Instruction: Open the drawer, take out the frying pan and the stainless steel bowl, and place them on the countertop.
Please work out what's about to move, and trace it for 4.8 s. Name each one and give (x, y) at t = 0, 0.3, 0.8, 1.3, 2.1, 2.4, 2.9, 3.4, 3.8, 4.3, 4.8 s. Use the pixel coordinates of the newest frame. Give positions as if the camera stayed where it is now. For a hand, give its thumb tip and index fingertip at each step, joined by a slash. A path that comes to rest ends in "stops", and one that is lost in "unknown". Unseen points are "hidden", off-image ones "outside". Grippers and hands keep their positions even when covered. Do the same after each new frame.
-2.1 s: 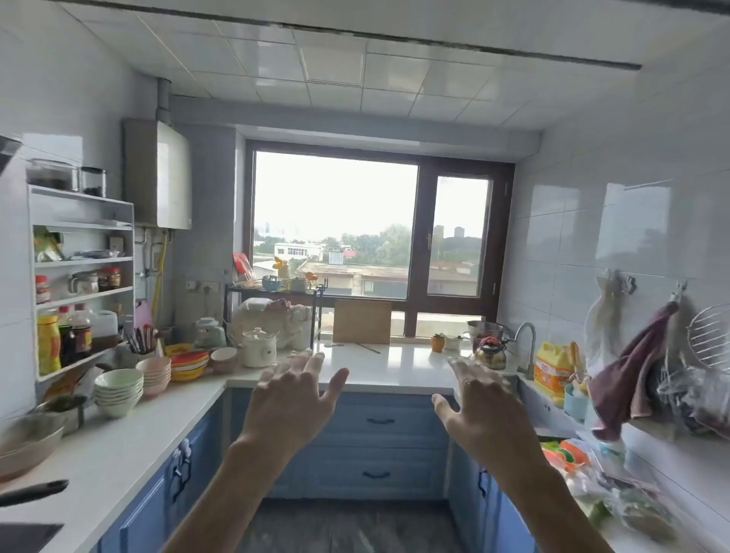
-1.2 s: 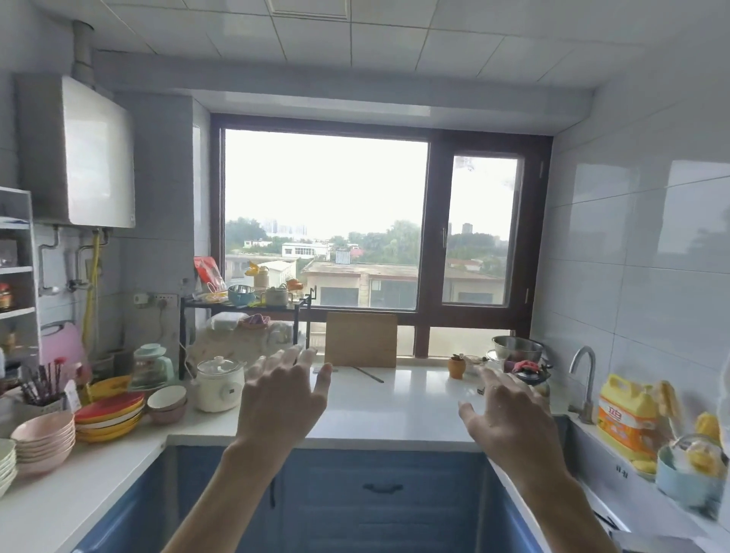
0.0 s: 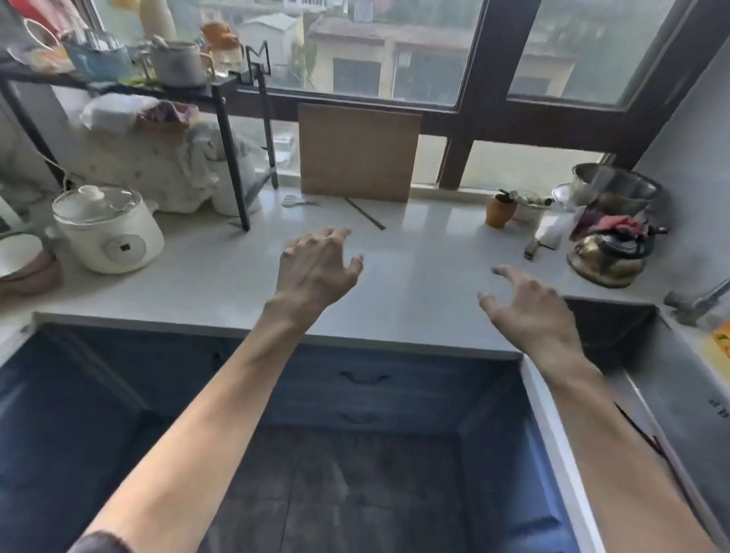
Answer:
blue drawer with wire rack: (365, 374) (365, 374) (365, 374) (363, 381) (360, 433) (361, 461) (356, 504) (352, 531) (354, 531) (366, 527) (366, 527)
left hand: (361, 251)/(348, 223) (385, 325)/(383, 321) (362, 383)/(360, 382) (360, 389)/(360, 389) (357, 452)/(359, 449) (355, 483)/(357, 480) (353, 529)/(353, 521) outside/(352, 549) outside/(352, 547) outside outside/(382, 534)
right hand: (482, 292)/(494, 267) (436, 343)/(433, 340) (363, 387)/(363, 381) (367, 389)/(364, 388) (365, 453)/(362, 449) (365, 485)/(362, 482) (364, 530)/(361, 527) outside/(358, 552) outside outside outside

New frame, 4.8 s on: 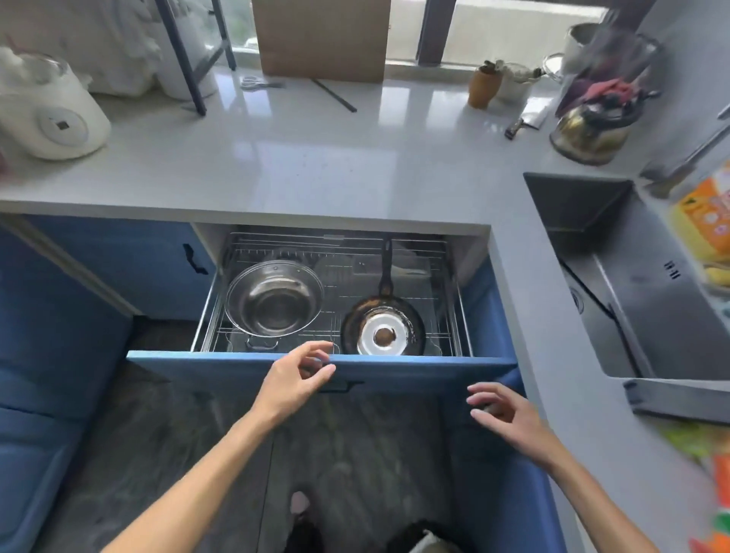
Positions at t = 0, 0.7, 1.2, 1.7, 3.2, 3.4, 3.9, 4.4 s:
black frying pan: (384, 328) (384, 328) (379, 328) (365, 321) (285, 148) (286, 155) (286, 163) (285, 165)
left hand: (332, 373)/(335, 352) (351, 349)/(332, 331) (350, 361)/(345, 326) (334, 345)/(331, 297) (230, 147)/(227, 119) (239, 153)/(235, 131) (250, 165)/(242, 151) (236, 246)/(227, 240)
right hand: (470, 423)/(469, 399) (392, 287)/(376, 280) (387, 295)/(378, 292) (393, 293)/(383, 287) (342, 159)/(339, 140) (339, 164)/(333, 138) (333, 169)/(328, 152) (315, 203)/(314, 191)

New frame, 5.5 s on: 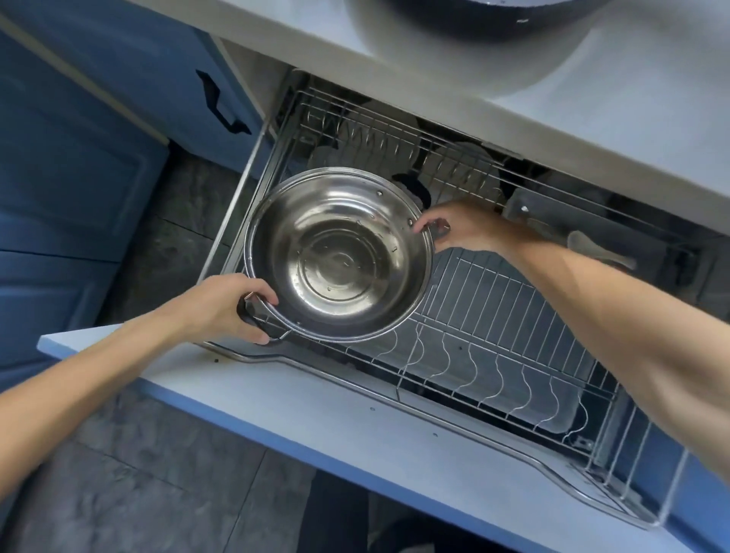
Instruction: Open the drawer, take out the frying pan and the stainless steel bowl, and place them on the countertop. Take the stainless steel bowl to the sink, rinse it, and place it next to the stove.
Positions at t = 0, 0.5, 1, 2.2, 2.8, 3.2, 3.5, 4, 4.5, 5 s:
blue drawer with wire rack: (359, 439) (359, 439) (359, 439) (359, 439) (359, 439) (359, 439) (390, 486) (426, 426) (489, 252) (505, 207)
stainless steel bowl with black handles: (339, 255) (451, 374) outside outside stops
left hand: (270, 341)/(280, 306) (226, 462)/(298, 329) unknown
right hand: (433, 253)/(415, 233) (628, 473)/(598, 403) unknown

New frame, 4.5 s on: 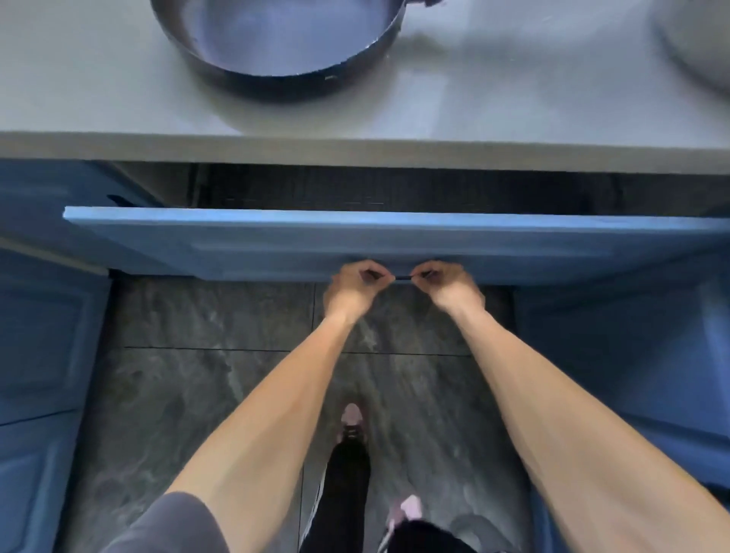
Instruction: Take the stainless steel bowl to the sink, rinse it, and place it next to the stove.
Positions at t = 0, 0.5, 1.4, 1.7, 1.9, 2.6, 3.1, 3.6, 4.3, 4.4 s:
blue drawer with wire rack: (401, 251) (402, 218) (603, 86) hidden hidden hidden hidden hidden hidden hidden
stainless steel bowl with black handles: (698, 34) (698, 34) (698, 34) (698, 34) (708, 54) outside outside outside outside outside
left hand: (394, 276)/(391, 277) (393, 231)/(389, 234) outside outside outside outside outside outside outside outside
right hand: (410, 276)/(410, 280) (414, 225)/(410, 227) outside outside outside outside outside outside outside outside

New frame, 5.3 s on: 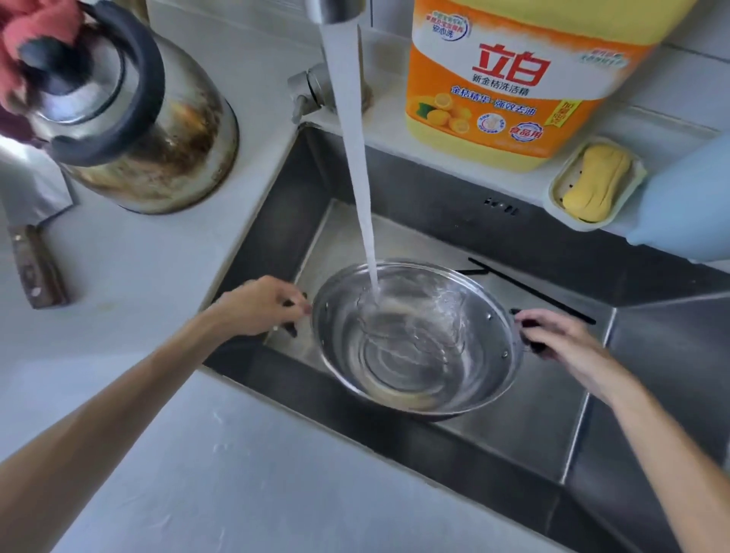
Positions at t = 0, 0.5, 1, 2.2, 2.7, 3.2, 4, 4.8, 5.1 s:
stainless steel bowl with black handles: (415, 339) (420, 281) (401, 335) (433, 308) (388, 315) (417, 275) (416, 293) (392, 290) (383, 296)
left hand: (304, 311)/(312, 318) (284, 287)/(298, 287) (273, 319)/(279, 327) (304, 346)/(315, 351) (282, 254)/(293, 208) (303, 320)/(288, 303) (274, 297)/(277, 294) (259, 288)/(271, 239) (254, 311)/(265, 255)
right hand: (518, 334)/(508, 323) (536, 317)/(539, 300) (509, 309)/(495, 299) (553, 276)/(544, 254) (465, 335)/(459, 323) (538, 294)/(547, 269) (537, 310)/(543, 308) (498, 359)/(497, 274) (497, 332)/(487, 259)

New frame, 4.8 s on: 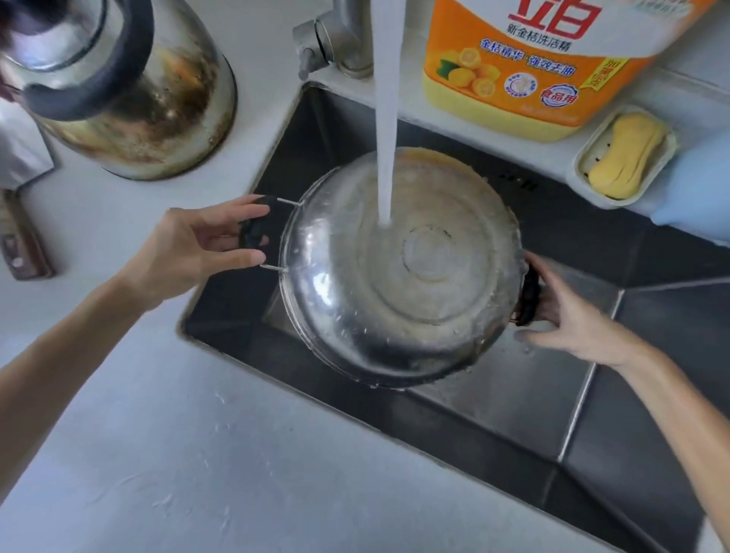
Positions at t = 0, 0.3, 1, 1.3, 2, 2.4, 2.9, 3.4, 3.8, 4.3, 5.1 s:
stainless steel bowl with black handles: (401, 268) (393, 274) (411, 233) (398, 279) (431, 263) (424, 262) (407, 286) (406, 291) (406, 290) (405, 290) (424, 267)
left hand: (262, 263)/(276, 209) (257, 287)/(269, 226) (261, 279)/(265, 194) (255, 306)/(263, 220) (297, 321)/(320, 291) (301, 277)/(303, 278) (310, 290)/(317, 254) (316, 268)/(311, 206) (340, 104)/(299, 71) (321, 183)/(321, 121) (291, 292)/(302, 264)
right hand: (511, 340)/(512, 253) (513, 313)/(503, 237) (520, 284)/(538, 204) (520, 314)/(507, 243) (550, 278)/(541, 267) (535, 266)/(529, 277) (496, 314)/(502, 277) (496, 323)/(498, 281) (491, 322)/(497, 283) (491, 324)/(497, 286) (531, 318)/(537, 287)

